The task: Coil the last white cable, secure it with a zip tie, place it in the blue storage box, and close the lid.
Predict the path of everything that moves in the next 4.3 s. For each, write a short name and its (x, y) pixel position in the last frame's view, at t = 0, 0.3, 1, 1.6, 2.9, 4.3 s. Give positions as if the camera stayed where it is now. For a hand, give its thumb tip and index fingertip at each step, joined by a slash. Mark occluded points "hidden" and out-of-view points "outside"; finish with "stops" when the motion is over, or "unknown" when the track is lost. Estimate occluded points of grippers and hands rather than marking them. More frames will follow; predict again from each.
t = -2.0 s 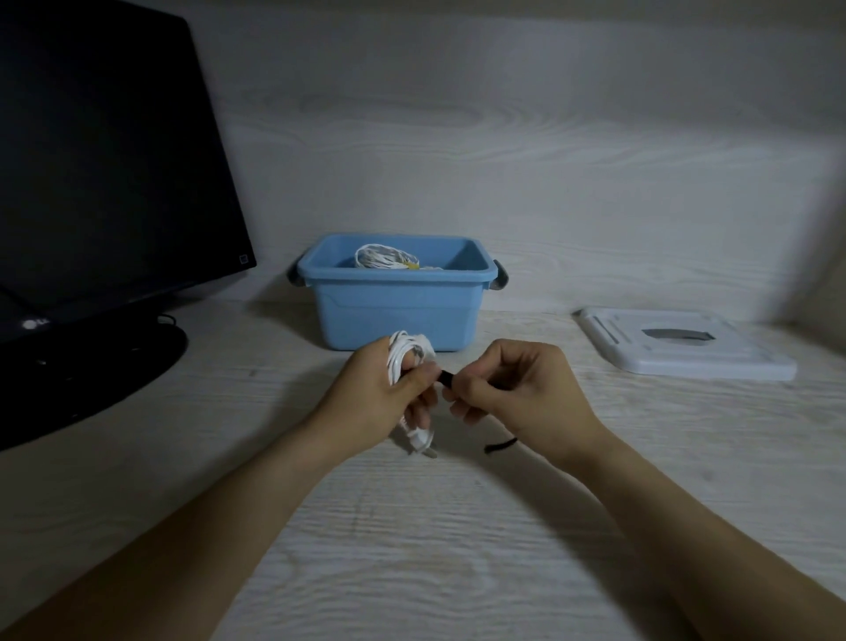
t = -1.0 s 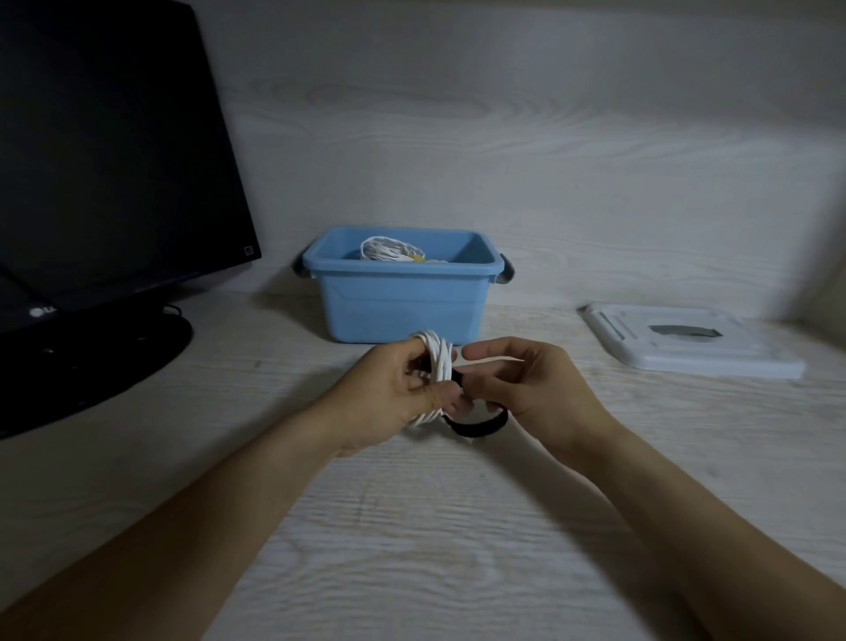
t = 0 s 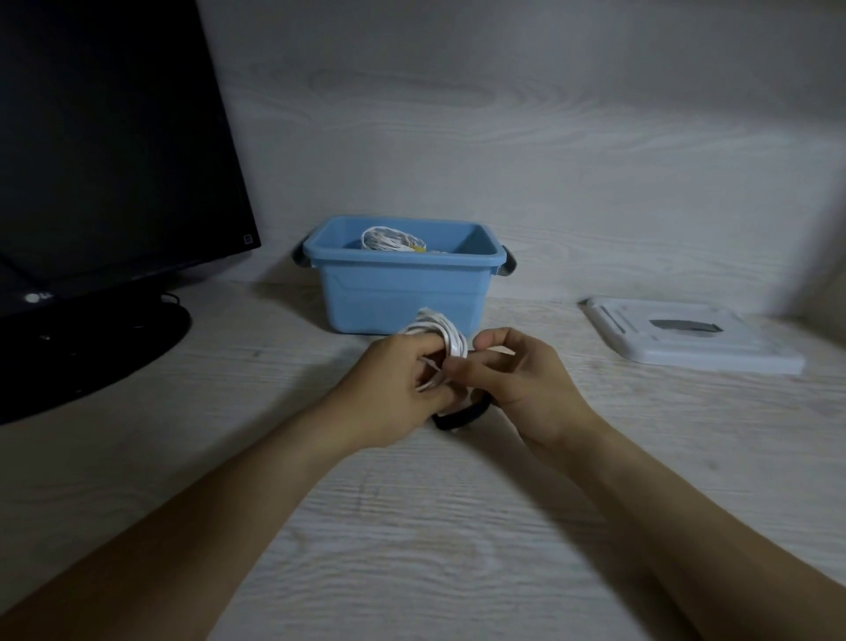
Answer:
coiled white power cable: (440, 350) (445, 355) (452, 349) (448, 361) (463, 409) (450, 396)
black cable tie strap: (465, 414) (475, 399) (503, 347) (502, 320) (510, 323) (443, 379)
left hand: (462, 388)/(469, 364) (468, 375)/(466, 358) (467, 343)/(468, 336) (448, 346)/(433, 346) (474, 373)/(456, 373) (440, 348)/(451, 349)
right hand: (449, 368)/(470, 348) (458, 363)/(476, 350) (477, 353)/(503, 340) (471, 365)/(468, 352) (474, 342)/(469, 344) (452, 375)/(465, 349)

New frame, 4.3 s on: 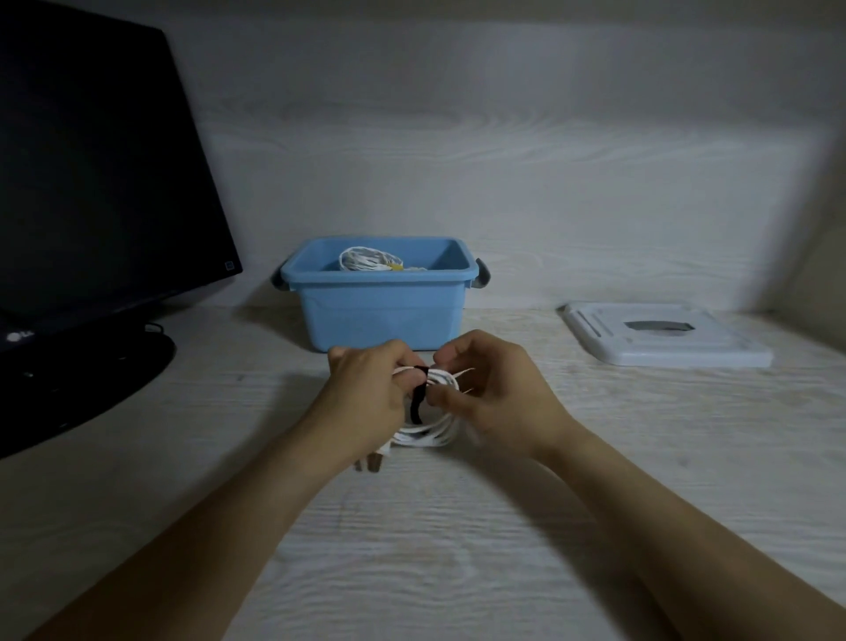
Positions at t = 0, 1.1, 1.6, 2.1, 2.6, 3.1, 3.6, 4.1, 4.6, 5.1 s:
coiled white power cable: (427, 410) (431, 427) (437, 432) (448, 423) (448, 423) (430, 410) (425, 391) (427, 402) (420, 412) (423, 417)
black cable tie strap: (419, 394) (439, 395) (434, 356) (446, 382) (438, 395) (412, 399) (416, 389) (434, 386) (414, 382) (421, 361)
left hand: (416, 364)/(426, 364) (426, 371)/(423, 385) (437, 387)/(439, 391) (449, 386)/(443, 356) (444, 380)/(441, 377) (417, 365)/(402, 393) (413, 345)/(405, 380) (420, 354)/(410, 390) (415, 356)/(416, 390) (417, 358)/(418, 400)
right hand: (427, 390)/(439, 364) (446, 376)/(432, 372) (437, 376)/(442, 377) (439, 364)/(442, 374) (450, 354)/(454, 366) (410, 426)/(425, 375) (415, 391)/(411, 401) (444, 392)/(449, 395) (417, 355)/(411, 372) (424, 388)/(429, 371)

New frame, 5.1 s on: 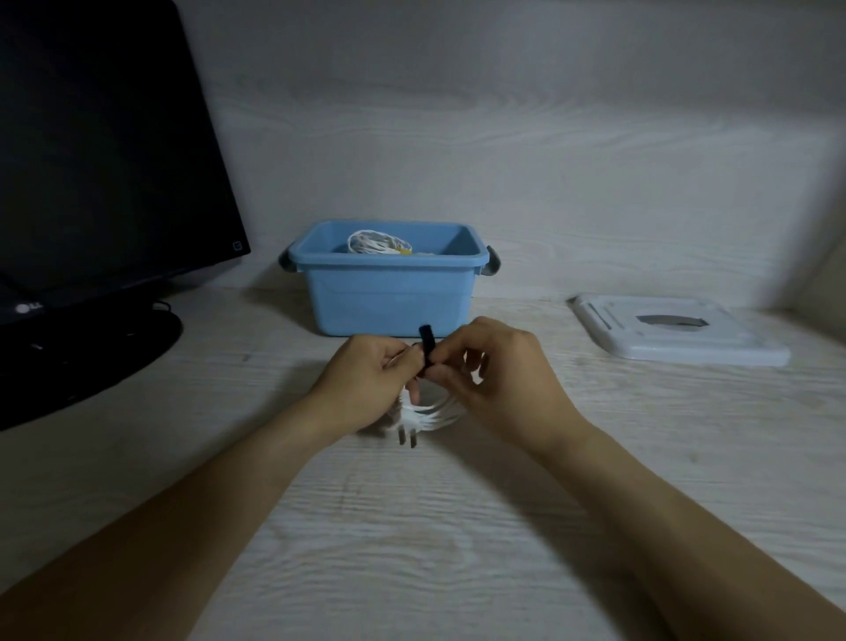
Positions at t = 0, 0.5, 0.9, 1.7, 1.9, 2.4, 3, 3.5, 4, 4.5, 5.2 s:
coiled white power cable: (427, 403) (438, 420) (446, 424) (448, 414) (446, 408) (448, 393) (421, 315) (440, 228) (440, 254) stops
black cable tie strap: (427, 346) (445, 359) (443, 362) (449, 371) (444, 367) (444, 349) (399, 292) (412, 276) (422, 263) (430, 252) (430, 252)
white box lid with gray handle: (677, 328) (677, 328) (677, 328) (677, 328) (677, 328) (677, 328) (677, 328) (677, 328) (677, 328) (677, 328) (636, 325)
left hand: (424, 343)/(422, 385) (440, 352)/(441, 401) (454, 375)/(439, 409) (456, 377)/(438, 384) (450, 370)/(434, 335) (449, 352)/(443, 365) (387, 279)/(397, 315) (427, 206)/(431, 218) (434, 247)/(404, 253) (443, 264)/(434, 247) (378, 299)/(348, 244)
right hand: (429, 373)/(435, 356) (447, 348)/(451, 354) (444, 345)/(444, 361) (448, 360)/(441, 364) (443, 347)/(440, 365) (448, 336)/(436, 388) (488, 319)/(466, 350) (481, 335)/(472, 360) (481, 337)/(470, 364) (573, 355)/(593, 325) (564, 308)/(583, 313)

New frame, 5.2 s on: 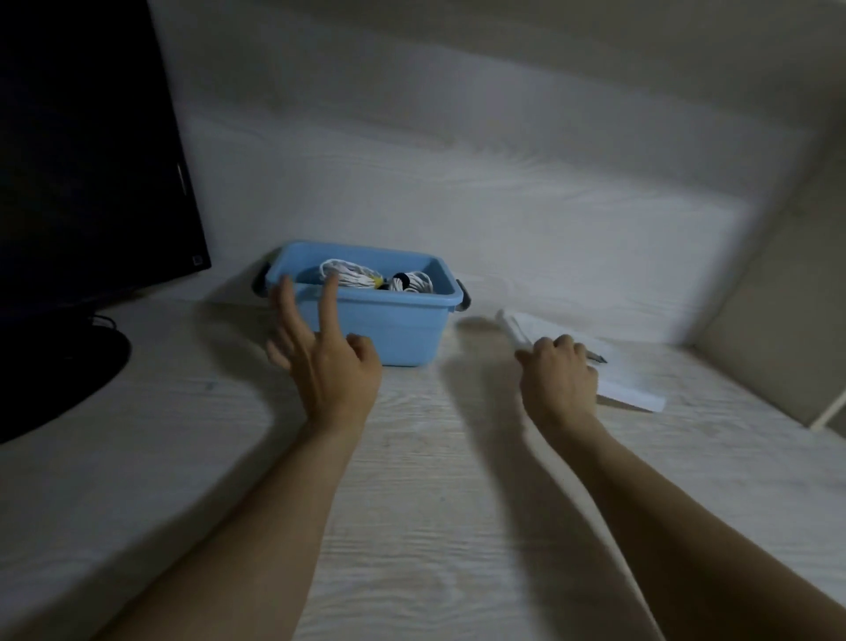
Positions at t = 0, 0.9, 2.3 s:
white box lid with gray handle: (582, 359) (368, 268) (402, 280)
left hand: (358, 332)/(331, 278) (326, 302)/(266, 287) (337, 288)/(298, 293)
right hand: (527, 347)/(541, 350) (360, 296)/(344, 247) (451, 273)/(486, 258)

